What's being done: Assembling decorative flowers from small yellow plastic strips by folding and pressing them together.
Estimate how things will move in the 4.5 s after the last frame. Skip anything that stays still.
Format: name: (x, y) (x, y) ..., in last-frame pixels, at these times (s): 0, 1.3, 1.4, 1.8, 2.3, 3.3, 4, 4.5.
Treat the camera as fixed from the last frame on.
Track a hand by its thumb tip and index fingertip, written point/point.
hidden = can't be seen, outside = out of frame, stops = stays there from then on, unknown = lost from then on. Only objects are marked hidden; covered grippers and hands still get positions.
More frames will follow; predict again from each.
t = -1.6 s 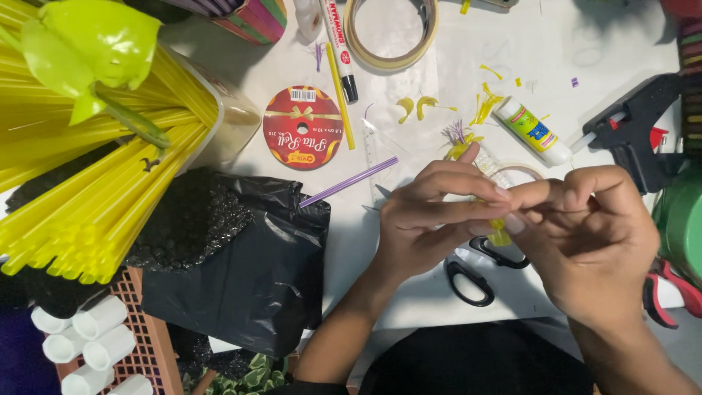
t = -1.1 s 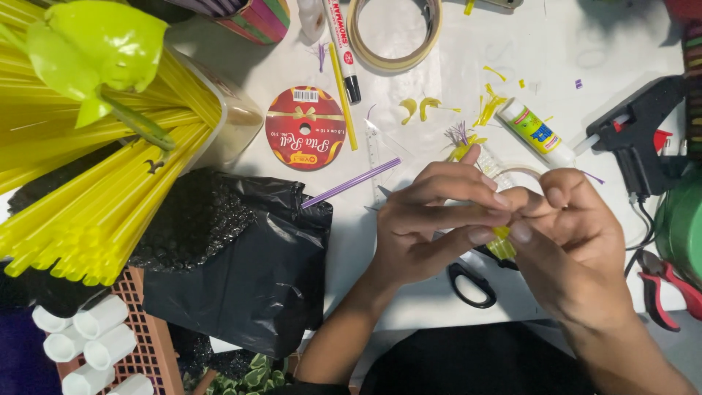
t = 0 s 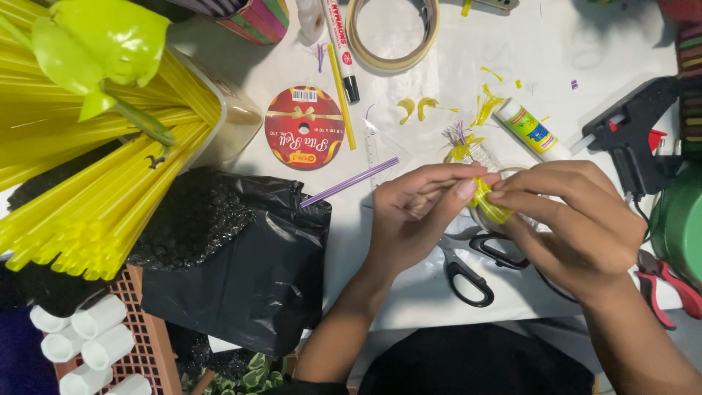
folded yellow plastic strip piece: (489, 201) (497, 229) (497, 229) (496, 226) (497, 228) (496, 230) (497, 223) (494, 212)
left hand: (471, 187)/(482, 175) (488, 202)/(500, 201) (488, 201)/(498, 198) (487, 199)/(498, 198) (488, 201)/(502, 202) (484, 198)/(505, 201) (484, 196)/(500, 195) (482, 190)/(498, 185)
right hand: (501, 205)/(500, 196) (507, 213)/(502, 221) (504, 209)/(501, 216) (509, 205)/(503, 213) (512, 206)/(502, 217) (512, 212)/(503, 221) (504, 201)/(501, 210) (505, 200)/(502, 197)

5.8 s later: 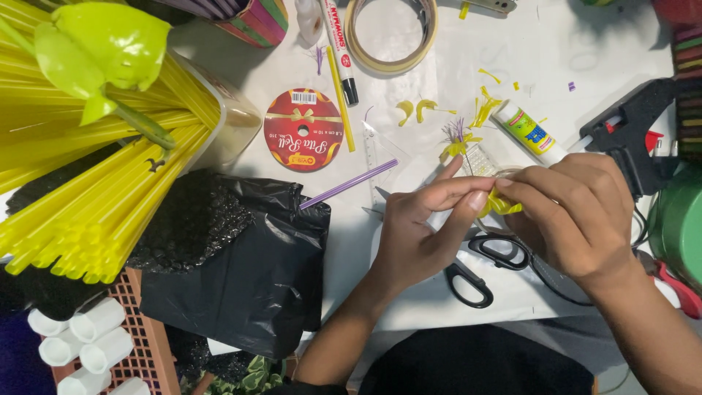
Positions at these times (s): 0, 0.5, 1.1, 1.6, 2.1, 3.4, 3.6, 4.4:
folded yellow plastic strip piece: (500, 203) (504, 201) (497, 196) (495, 193) (495, 194) (501, 195) (501, 196) (513, 223)
left hand: (480, 198)/(491, 181) (484, 203)/(481, 165) (477, 194)/(478, 152) (480, 191)/(479, 158) (480, 192)/(486, 160) (491, 200)/(494, 170) (488, 198)/(495, 170) (498, 218)/(488, 167)
right hand: (508, 208)/(505, 177) (508, 209)/(506, 177) (494, 198)/(505, 186) (489, 202)/(500, 186) (492, 209)/(500, 189) (489, 198)/(505, 176) (493, 199)/(504, 175) (510, 230)/(505, 196)

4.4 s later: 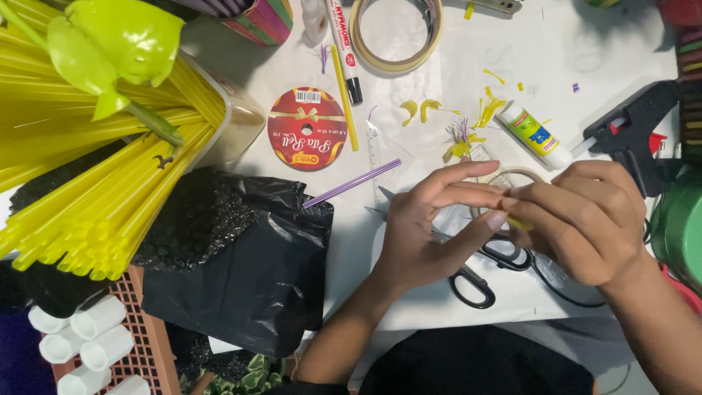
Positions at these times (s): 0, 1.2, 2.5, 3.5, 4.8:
folded yellow plastic strip piece: (518, 223) (501, 240) (491, 247) (515, 265) (517, 262)
yellow and purple plastic flower on a wire stem: (462, 143) (462, 143) hidden (665, 313) (662, 323)
left hand: (503, 218)/(493, 166) (491, 222)/(489, 199) (479, 227)/(473, 213) (511, 250)/(487, 234) (511, 249)/(495, 234)
right hand: (514, 230)/(509, 196) (513, 262)/(516, 249) (612, 205)/(587, 251) (577, 273)/(588, 289) (579, 290)/(579, 286)

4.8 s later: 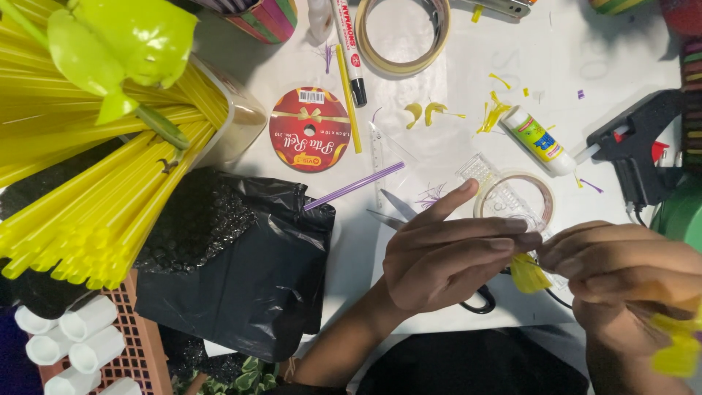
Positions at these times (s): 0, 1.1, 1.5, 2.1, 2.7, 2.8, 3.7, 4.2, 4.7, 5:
yellow and purple plastic flower on a wire stem: (680, 340) (634, 234) (672, 245) (658, 322) (669, 310) (671, 315) (684, 326) (677, 324) (641, 304) (630, 315)
left hand: (521, 259)/(506, 245) (504, 255)/(518, 240) (510, 249)/(511, 242) (500, 251)/(505, 243) (497, 255)/(523, 237) (498, 256)/(523, 238) (494, 259)/(521, 237) (498, 248)/(523, 237) (495, 268)/(521, 237) (497, 248)/(518, 239)
right hand: (588, 301)/(585, 296) (570, 239)/(558, 238) (566, 239)/(565, 261) (607, 306)/(573, 281) (567, 283)/(578, 285) (568, 277)/(589, 288) (596, 273)/(593, 291) (576, 276)/(578, 288) (570, 290)/(546, 266) (558, 287)/(542, 274)

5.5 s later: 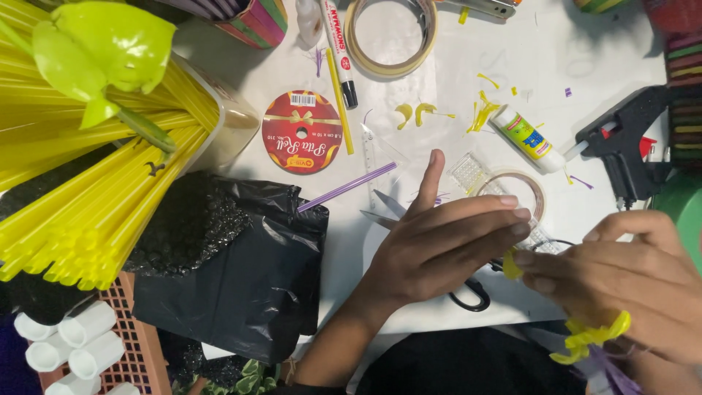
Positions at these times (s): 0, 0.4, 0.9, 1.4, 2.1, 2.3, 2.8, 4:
folded yellow plastic strip piece: (511, 263) (514, 293) (505, 292) (510, 282) (507, 287) (507, 285) (507, 294) (507, 270)
yellow and purple plastic flower on a wire stem: (592, 339) (620, 332) (609, 338) (616, 354) (626, 369) (626, 369) (649, 348) (691, 278)
left hand: (500, 245)/(524, 229) (500, 275)/(517, 270) (496, 278)/(512, 278) (497, 278)/(517, 268) (498, 282)/(516, 279) (497, 281)/(517, 276) (499, 289)/(513, 286) (502, 271)/(512, 260)
right hand: (578, 293)/(532, 265) (570, 305)/(537, 300) (600, 307)/(539, 290) (558, 318)/(537, 302) (585, 328)/(543, 316) (583, 324)/(543, 315) (587, 328)/(556, 318) (589, 287)/(584, 275)

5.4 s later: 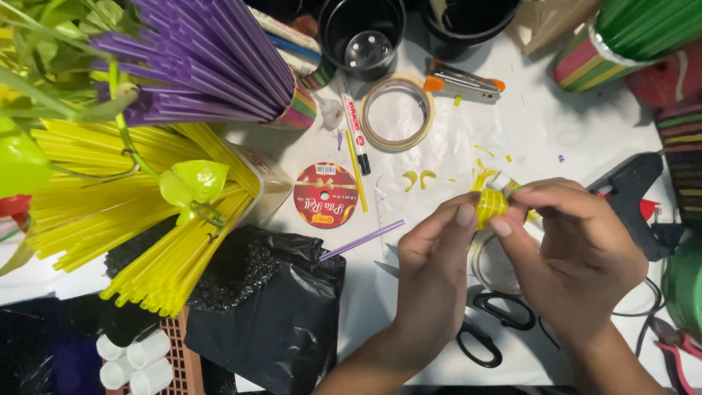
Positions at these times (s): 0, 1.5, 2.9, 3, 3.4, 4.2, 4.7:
folded yellow plastic strip piece: (490, 207) (526, 235) (532, 238) (536, 239) (540, 247) (536, 236) (537, 235)
left hand: (470, 214)/(487, 198) (539, 261)/(517, 192) (527, 256)/(503, 195) (530, 260)/(510, 197) (528, 259)/(504, 195) (522, 248)/(491, 203) (520, 250)/(499, 213)
right hand: (494, 220)/(524, 196) (539, 237)/(536, 202) (530, 264)/(540, 239) (531, 267)/(546, 241) (558, 269)/(544, 248) (548, 251)/(535, 235) (551, 247)/(529, 230)

